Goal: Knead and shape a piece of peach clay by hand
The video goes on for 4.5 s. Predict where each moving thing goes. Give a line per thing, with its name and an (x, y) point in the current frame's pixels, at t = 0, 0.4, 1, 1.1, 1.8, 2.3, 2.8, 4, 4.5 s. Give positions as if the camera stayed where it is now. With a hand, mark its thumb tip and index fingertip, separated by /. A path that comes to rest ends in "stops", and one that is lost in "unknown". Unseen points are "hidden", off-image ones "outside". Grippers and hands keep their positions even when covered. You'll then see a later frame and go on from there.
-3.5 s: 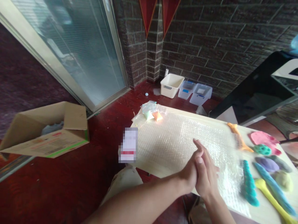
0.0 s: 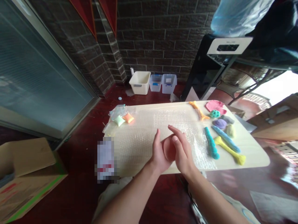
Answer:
peach clay piece: (169, 148) hidden hidden hidden hidden (167, 152) (164, 139) (175, 137) (176, 137)
left hand: (162, 129)/(183, 130) (162, 133)/(181, 132) (169, 133)/(186, 133) (169, 133)/(185, 133) (160, 134)/(178, 131) (158, 133)/(177, 133) (151, 124)/(168, 123) (172, 131)/(173, 129) (174, 132)/(174, 131)
right hand: (175, 136)/(168, 128) (166, 147)/(161, 131) (171, 141)/(167, 129) (168, 142)/(164, 130) (162, 149)/(159, 133) (171, 147)/(163, 132) (168, 147)/(169, 135) (182, 130)/(180, 135) (183, 129)/(179, 134)

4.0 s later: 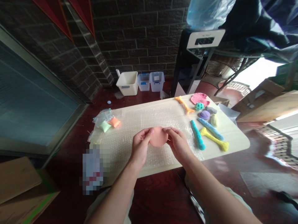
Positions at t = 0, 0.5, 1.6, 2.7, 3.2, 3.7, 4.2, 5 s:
left hand: (155, 130)/(156, 128) (156, 131)/(157, 130) (158, 134)/(159, 130) (158, 135)/(159, 132) (157, 134)/(157, 133) stops
right hand: (164, 128)/(163, 133) (164, 126)/(162, 132) (162, 129)/(160, 131) (161, 132)/(160, 134) stops

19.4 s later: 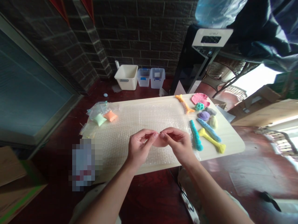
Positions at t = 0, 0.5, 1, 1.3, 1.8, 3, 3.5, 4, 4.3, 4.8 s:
peach clay piece: (160, 141) (161, 138) (160, 142) (160, 141) (158, 143) (162, 137) (160, 137) (169, 149) (174, 161) (168, 149)
left hand: (158, 135)/(158, 135) (158, 134)/(157, 131) (160, 137)/(159, 133) (159, 135)/(158, 134) (159, 135)/(158, 136) (160, 135)/(161, 134) (161, 139)/(161, 137) (163, 150)/(164, 147) (173, 150)/(174, 150) (170, 145)/(166, 151)
right hand: (161, 134)/(161, 136) (164, 131)/(164, 129) (161, 134)/(160, 136) (162, 134)/(161, 135) (160, 136)/(159, 138) (164, 129)/(162, 130) (162, 134)/(162, 132) (170, 146)/(169, 145) (177, 160)/(176, 148) (173, 145)/(173, 137)

